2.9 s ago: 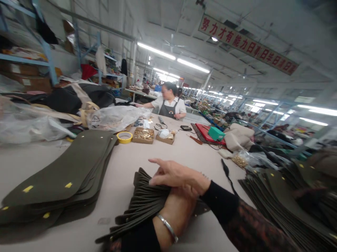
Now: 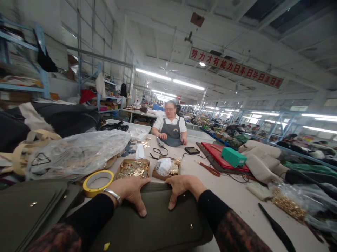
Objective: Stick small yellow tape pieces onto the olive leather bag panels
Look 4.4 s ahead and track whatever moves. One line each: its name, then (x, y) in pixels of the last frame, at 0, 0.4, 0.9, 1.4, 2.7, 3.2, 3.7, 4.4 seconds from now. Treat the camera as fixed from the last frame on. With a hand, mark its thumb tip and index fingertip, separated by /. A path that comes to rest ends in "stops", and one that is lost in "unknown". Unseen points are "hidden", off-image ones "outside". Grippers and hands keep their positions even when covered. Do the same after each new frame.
stack of olive leather panels: (155, 217) (157, 217) (147, 248) outside outside outside outside outside
single olive leather panel: hidden hidden (144, 233) (148, 241) outside outside hidden hidden
left hand: (141, 218)/(150, 180) (144, 222)/(148, 182) (136, 228)/(144, 185) outside/(158, 236) unknown
right hand: (172, 213)/(163, 191) (174, 213)/(167, 186) (175, 219)/(169, 188) outside/(156, 204) (144, 231)/(146, 214) (167, 233)/(169, 231) outside outside

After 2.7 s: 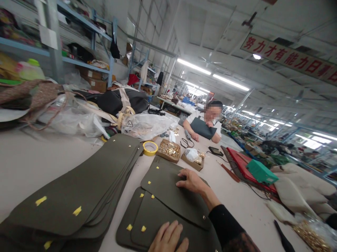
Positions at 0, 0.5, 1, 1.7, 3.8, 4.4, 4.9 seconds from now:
stack of olive leather panels: (166, 206) (161, 214) (171, 209) (176, 223) (178, 216) stops
single olive leather panel: (176, 193) (203, 209) outside outside outside stops
right hand: (178, 184)/(178, 177) (202, 185)/(200, 187) (180, 224)/(178, 224) (198, 243)/(198, 225) unknown

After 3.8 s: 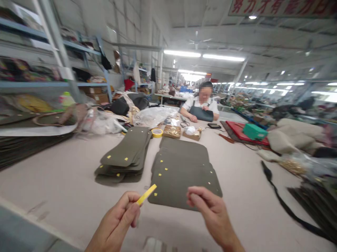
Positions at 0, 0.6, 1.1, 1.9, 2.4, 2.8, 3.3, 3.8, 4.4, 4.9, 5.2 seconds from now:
thin yellow tape roll: (146, 196) (175, 199) (184, 189) (189, 192) (192, 193) (192, 192) (192, 189) (195, 187) (191, 190) (193, 192) (194, 193)
left hand: (135, 204)/(139, 208) (187, 213)/(189, 214) (197, 201)/(199, 192) (199, 201)/(203, 204) (201, 204)/(202, 207) (200, 203)/(202, 208) (197, 198)/(202, 203) (203, 192)/(206, 180) (201, 194)/(204, 201) (202, 206)/(204, 209) (203, 206)/(203, 209)
right hand: (195, 194)/(190, 193) (194, 210)/(188, 205) (208, 203)/(204, 203) (219, 200)/(220, 205) (217, 203)/(215, 207) (221, 205)/(218, 208) (217, 202)/(215, 207) (215, 199)/(208, 192) (213, 200)/(207, 199) (214, 190)/(213, 194) (215, 192)/(212, 195)

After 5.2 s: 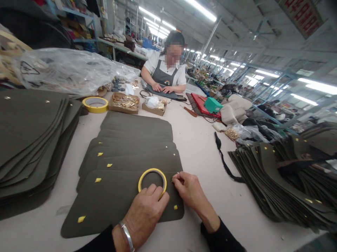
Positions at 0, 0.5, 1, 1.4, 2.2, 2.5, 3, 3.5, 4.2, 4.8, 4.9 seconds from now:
thin yellow tape roll: (152, 183) (151, 183) (151, 180) (153, 190) (157, 179) (155, 179) (155, 178) (155, 179) (161, 177) (157, 163) (158, 164)
small yellow tape piece: (174, 180) (172, 180) hidden hidden (181, 193) stops
left hand: (162, 200)/(162, 204) (160, 199)/(162, 203) (158, 194)/(167, 193) (163, 199)/(172, 182) (165, 194)/(168, 197) (163, 193)/(167, 195) (161, 191)/(167, 192) (164, 189)/(168, 192) (169, 188)/(174, 172) (167, 174)/(169, 179) (166, 175)/(171, 179)
right hand: (176, 178)/(173, 183) (176, 185)/(172, 186) (177, 188)/(175, 193) (174, 199)/(167, 199) (182, 172)/(181, 176) (180, 173)/(177, 176) (182, 175)/(179, 176) (181, 178)/(178, 181) (179, 189)/(173, 190) (173, 173)/(173, 177) (174, 168)/(174, 171)

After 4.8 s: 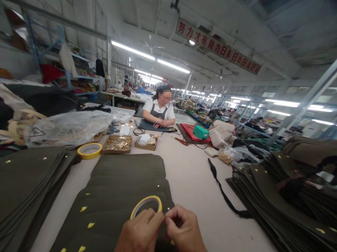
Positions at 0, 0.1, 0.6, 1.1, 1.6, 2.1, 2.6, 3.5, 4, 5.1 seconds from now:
thin yellow tape roll: (146, 211) (147, 213) (144, 217) (144, 218) (144, 218) (142, 223) (139, 223) (137, 224) (127, 223) (132, 221)
small yellow tape piece: hidden hidden (168, 211) (168, 211) (168, 210) (169, 214) (170, 218) hidden hidden hidden
left hand: (156, 225)/(160, 231) (156, 226)/(162, 231) (152, 234)/(158, 236) (153, 235)/(158, 235) (151, 234)/(158, 236) (150, 235)/(157, 230) (152, 233)/(158, 228) (146, 243)/(154, 219) (139, 232)/(146, 230) (141, 235)/(146, 236)
right hand: (166, 222)/(165, 228) (167, 214)/(167, 219) (170, 210)/(170, 215) (170, 210)/(169, 215) (173, 210)/(170, 213) (170, 211)/(171, 206) (173, 218)/(172, 207) (158, 237)/(152, 240) (155, 230)/(147, 234) (160, 203)/(161, 196)

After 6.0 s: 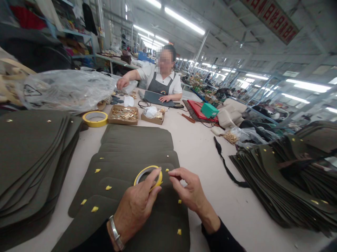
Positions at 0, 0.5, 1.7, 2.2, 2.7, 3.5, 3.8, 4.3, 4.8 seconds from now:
thin yellow tape roll: (148, 179) (148, 186) (143, 186) (143, 186) (144, 187) (150, 186) (152, 186) (153, 180) (146, 170)
left hand: (158, 188)/(159, 171) (159, 197)/(164, 193) (155, 196)/(160, 194) (155, 195)/(159, 195) (156, 196)/(159, 196) (160, 194)/(167, 180) (161, 198)/(165, 182) (165, 184)/(166, 191) (155, 178)/(158, 179)
right hand: (173, 179)/(168, 176) (171, 194)/(165, 199) (172, 195)/(171, 199) (171, 194)/(167, 191) (170, 200)/(168, 205) (174, 192)/(168, 188) (169, 196)/(164, 199) (173, 186)/(170, 189) (175, 171)/(175, 173)

